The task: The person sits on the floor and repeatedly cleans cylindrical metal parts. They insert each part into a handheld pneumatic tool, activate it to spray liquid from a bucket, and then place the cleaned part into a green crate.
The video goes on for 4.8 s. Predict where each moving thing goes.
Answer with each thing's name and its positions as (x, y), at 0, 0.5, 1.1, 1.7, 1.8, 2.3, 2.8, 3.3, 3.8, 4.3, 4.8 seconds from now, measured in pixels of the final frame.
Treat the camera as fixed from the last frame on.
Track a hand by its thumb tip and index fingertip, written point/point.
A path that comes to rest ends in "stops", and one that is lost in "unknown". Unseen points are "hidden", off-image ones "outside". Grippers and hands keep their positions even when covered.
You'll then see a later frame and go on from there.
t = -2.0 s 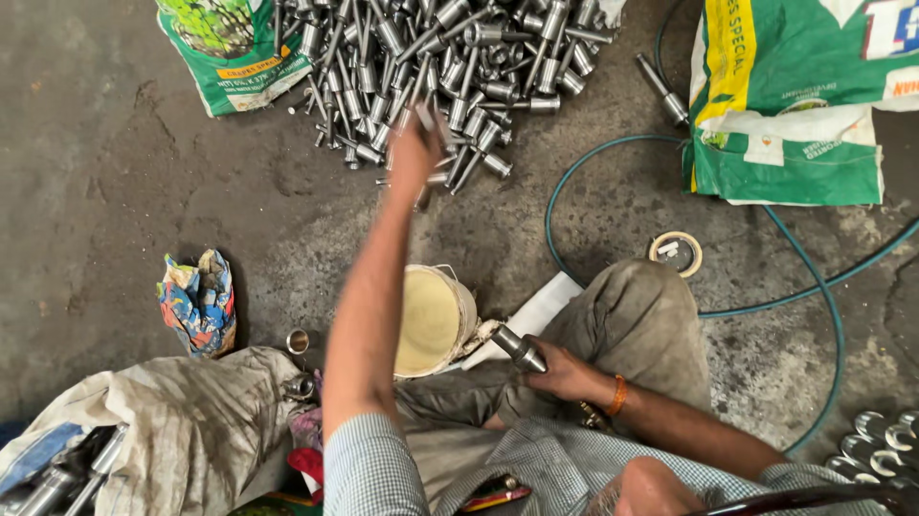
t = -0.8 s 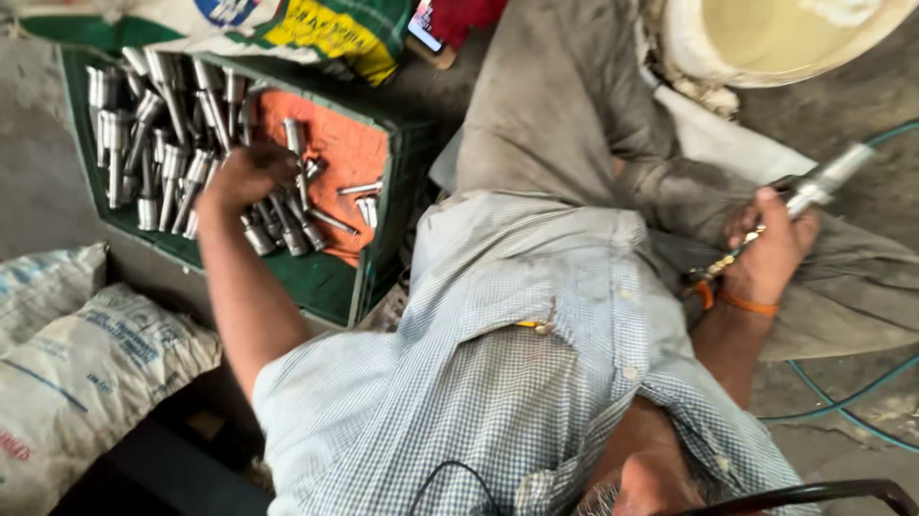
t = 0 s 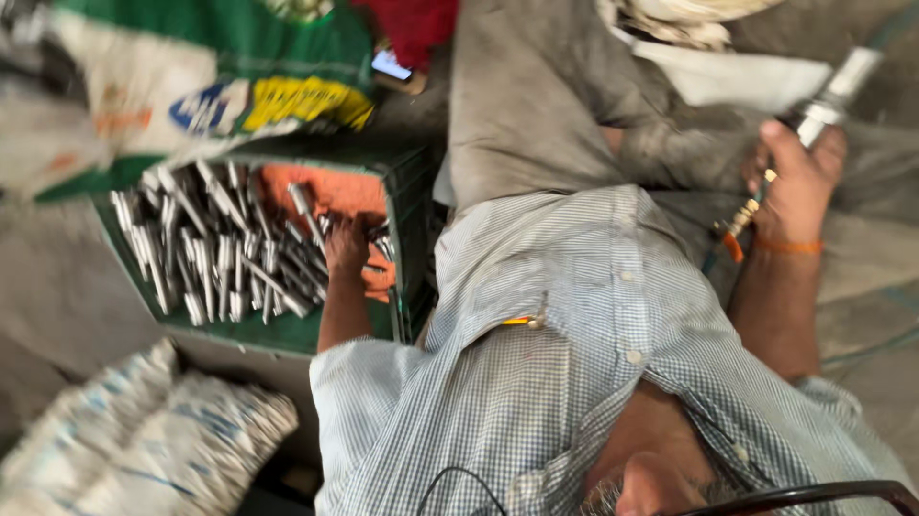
steel pneumatic tool with hose and orange valve: (821, 115) (790, 123) (652, 189) (670, 196) (671, 193) (663, 187) (723, 169) (763, 143) (879, 120) (869, 128) (727, 98)
cylindrical steel part with stem: hidden (289, 227) (591, 138) (652, 142) (634, 133) (644, 130) (701, 87) (820, 10) outside outside outside
left hand: (371, 227)/(368, 210) (265, 237)/(252, 237) (525, 99)/(500, 106) (612, 113)/(654, 62) (588, 39)/(590, 38) (628, 43)/(639, 22) (710, 4)/outside (914, 48)/outside (752, 254)/(789, 224) (786, 168)/(762, 136) (768, 74)/(766, 98)
right hand: (770, 128)/(797, 130) (749, 139)/(758, 137) (644, 219)/(653, 183) (657, 227)/(638, 182) (655, 223)/(643, 175) (646, 216)/(639, 187) (691, 184)/(703, 131) (736, 159)/(729, 137) (873, 105)/(840, 108) (843, 120)/(819, 133) (722, 133)/(707, 126)

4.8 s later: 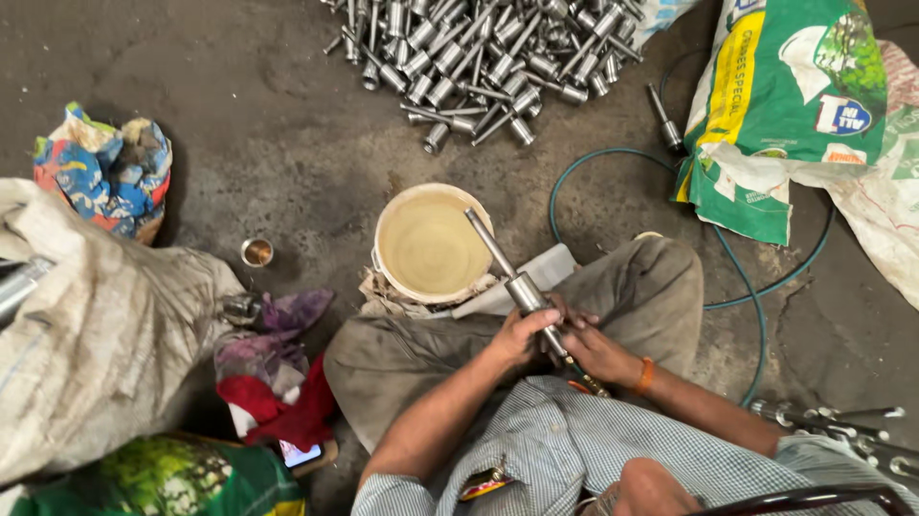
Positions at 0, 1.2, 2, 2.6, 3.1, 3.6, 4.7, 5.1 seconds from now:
steel pneumatic tool with hose and orange valve: (547, 327) (505, 308) (541, 328) (493, 387) (505, 379) (556, 331) (533, 324) (533, 325)
cylindrical steel part with stem: (513, 277) (464, 269) (488, 288) (449, 332) (454, 328) (500, 290) (481, 286) (481, 287)
left hand: (552, 315)/(564, 321) (496, 291)/(529, 291) (529, 329)/(537, 304) (485, 349)/(484, 351) (482, 350)/(494, 351) (538, 299)/(546, 312) (514, 295)/(526, 302) (514, 294)/(526, 302)
right hand: (565, 338)/(554, 337) (534, 368)/(516, 309) (568, 370)/(569, 326) unknown

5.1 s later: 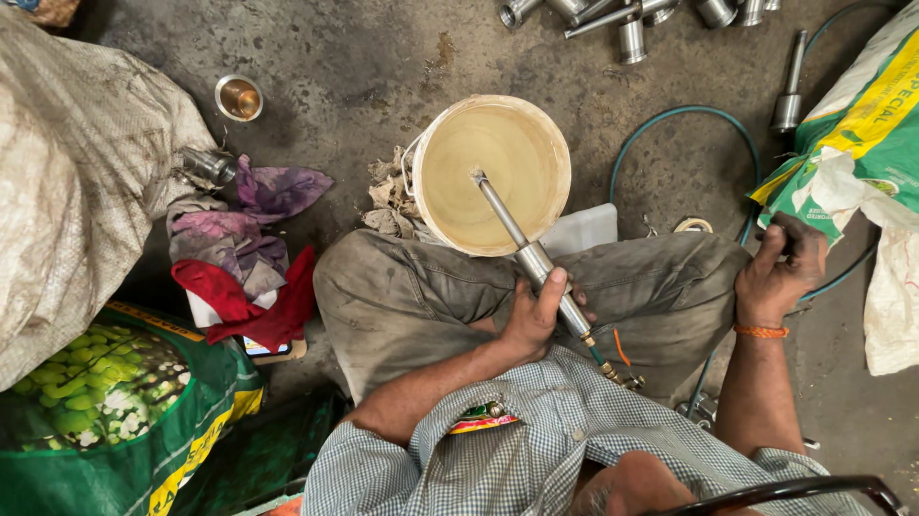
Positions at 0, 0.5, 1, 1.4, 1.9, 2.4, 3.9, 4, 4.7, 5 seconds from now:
steel pneumatic tool with hose and orange valve: (569, 311) (563, 307) (552, 291) (554, 287) (551, 286) (549, 280) (492, 321) (506, 322) (579, 327) (556, 329)
cylindrical steel part with stem: (524, 247) (527, 245) (531, 246) (534, 243) (533, 243) (534, 238) (448, 271) (471, 275) (548, 268) (516, 270)
left hand: (562, 273)/(567, 280) (568, 279)/(567, 284) (572, 281)/(554, 264) (576, 278)/(551, 253) (574, 275)/(551, 247) (573, 273)/(547, 246) (481, 287)/(482, 276) (491, 287)/(495, 284) (578, 283)/(576, 276) (543, 290)/(550, 284)
right hand: (778, 231)/(775, 225) (752, 234)/(761, 236) (515, 202)/(517, 189) (504, 203)/(507, 195) (515, 227)/(517, 217) (517, 200)/(516, 188) (718, 274)/(726, 265) (722, 265)/(735, 256) (621, 365)/(606, 352) (583, 335)/(592, 312)

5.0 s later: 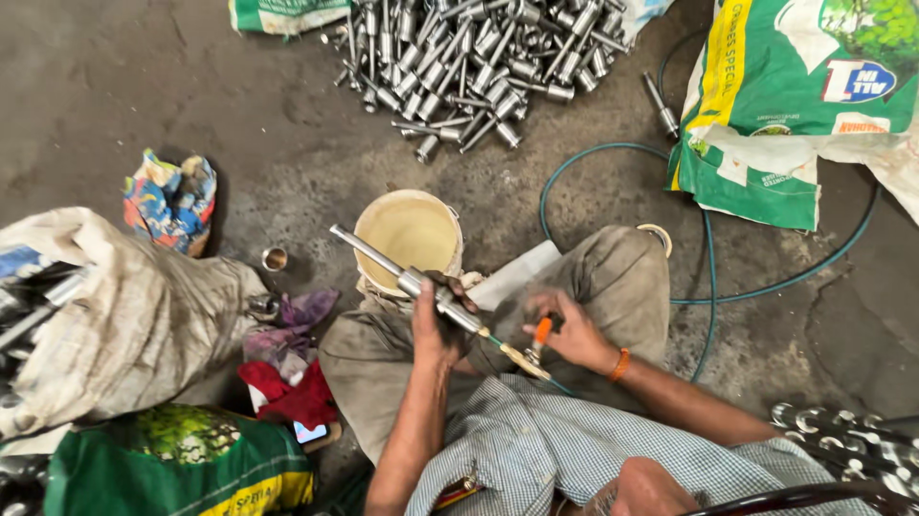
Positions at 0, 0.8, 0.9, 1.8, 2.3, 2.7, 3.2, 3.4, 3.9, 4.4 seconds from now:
steel pneumatic tool with hose and orange valve: (459, 314) (500, 301) (499, 293) (487, 308) (496, 301) (653, 265) hidden hidden hidden (577, 255)
cylindrical steel part with stem: (402, 274) (459, 266) (460, 259) (439, 274) (460, 262) (687, 223) hidden hidden hidden hidden
left hand: (426, 282)/(443, 281) (483, 258)/(479, 262) (476, 254)/(470, 251) (467, 286)/(462, 246) (482, 278)/(473, 239) (443, 277)/(451, 257) (470, 276)/(472, 265) (470, 285)/(473, 275) (356, 469)/(337, 443) outside
right hand: (526, 334)/(530, 313) (487, 324)/(489, 308) (494, 308)/(496, 279) (474, 326)/(478, 294) (484, 315)/(492, 282) (629, 258)/(648, 267) (689, 307)/(699, 322) (704, 304)/(705, 316) (640, 232)/(637, 245) (568, 225)/(568, 239)

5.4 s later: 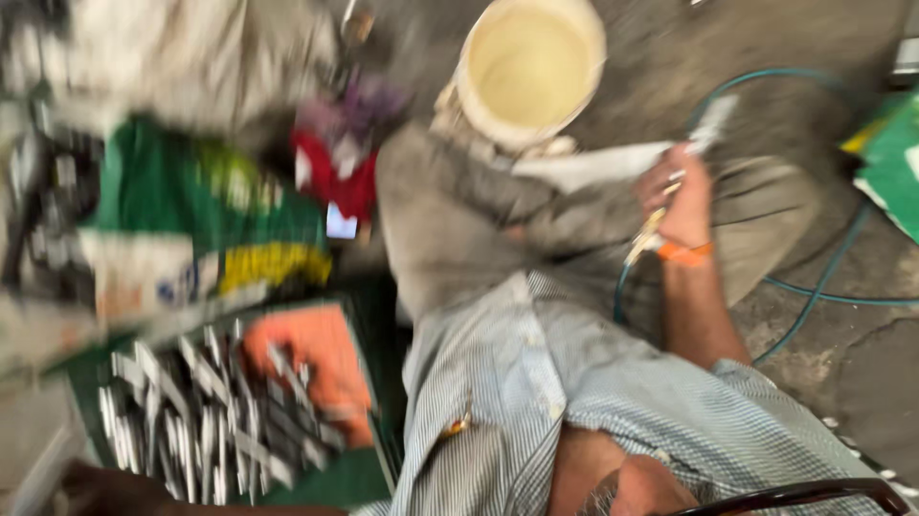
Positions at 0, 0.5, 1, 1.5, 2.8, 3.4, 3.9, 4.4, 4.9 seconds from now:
steel pneumatic tool with hose and orange valve: (698, 146) (568, 205) (568, 241) (571, 224) (600, 199) (677, 167) (620, 190) (572, 170) (570, 166)
cylindrical steel part with stem: (46, 473) (473, 142) (546, 184) (541, 169) (574, 118) (708, 96) (606, 127) (555, 113) (546, 112)
left hand: (372, 364)/(343, 338) (495, 138)/(491, 126) (569, 231)/(588, 190) (520, 91)/(534, 39) (644, 128)/(613, 112) (647, 257)/(650, 234) (602, 176)/(635, 174) (572, 142)/(604, 150) (566, 145)/(601, 149)
right hand: (680, 151)/(682, 172) (553, 231)/(580, 188) (563, 273)/(545, 261) (548, 245)/(543, 196) (580, 227)/(581, 188) (651, 167)/(655, 178) (604, 220)/(610, 211) (578, 223)/(593, 182) (578, 221)/(584, 176)

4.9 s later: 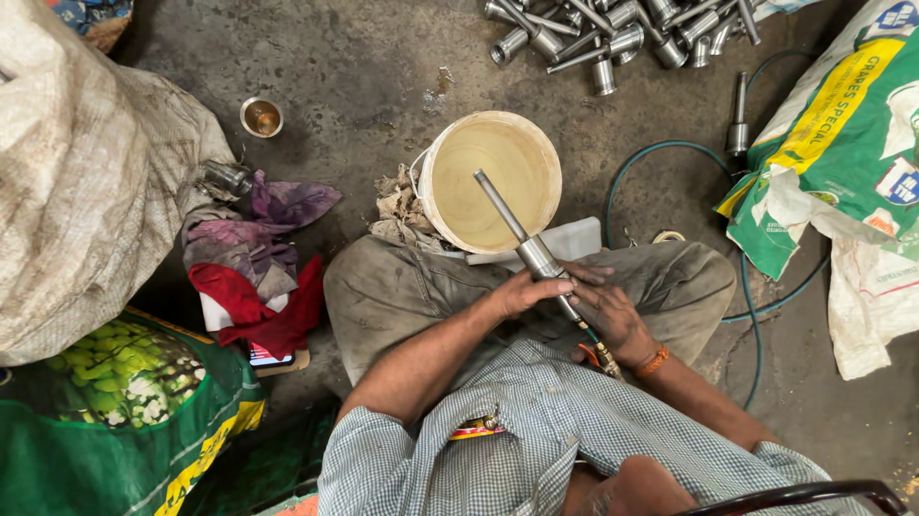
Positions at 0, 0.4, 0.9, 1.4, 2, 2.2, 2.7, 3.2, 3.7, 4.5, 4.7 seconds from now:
steel pneumatic tool with hose and orange valve: (563, 297) (565, 294) (560, 289) (577, 280) (590, 260) (594, 255) (578, 244) (552, 233) (541, 228) (533, 220) (556, 237)
cylindrical steel part with stem: (526, 241) (522, 239) (518, 236) (523, 229) (528, 220) (530, 215) (515, 211) (493, 205) (483, 202) (476, 195) (496, 204)
left hand: (568, 288)/(596, 284) (565, 283)/(598, 281) (555, 276)/(593, 275) (555, 274)/(593, 262) (560, 283)/(590, 257) (560, 282)/(585, 248) (575, 303)/(587, 262) (574, 307)/(578, 275) (577, 307)/(581, 281) (569, 302)/(577, 278) (559, 285)/(580, 258)
right hand: (573, 343)/(573, 300) (578, 353)/(573, 299) (576, 345)/(572, 293) (607, 335)/(592, 274) (660, 288)/(593, 253) (670, 275)/(580, 261) (655, 266)/(584, 244) (619, 244)/(572, 225) (599, 240)/(560, 220) (590, 232)/(552, 213) (623, 265)/(580, 236)

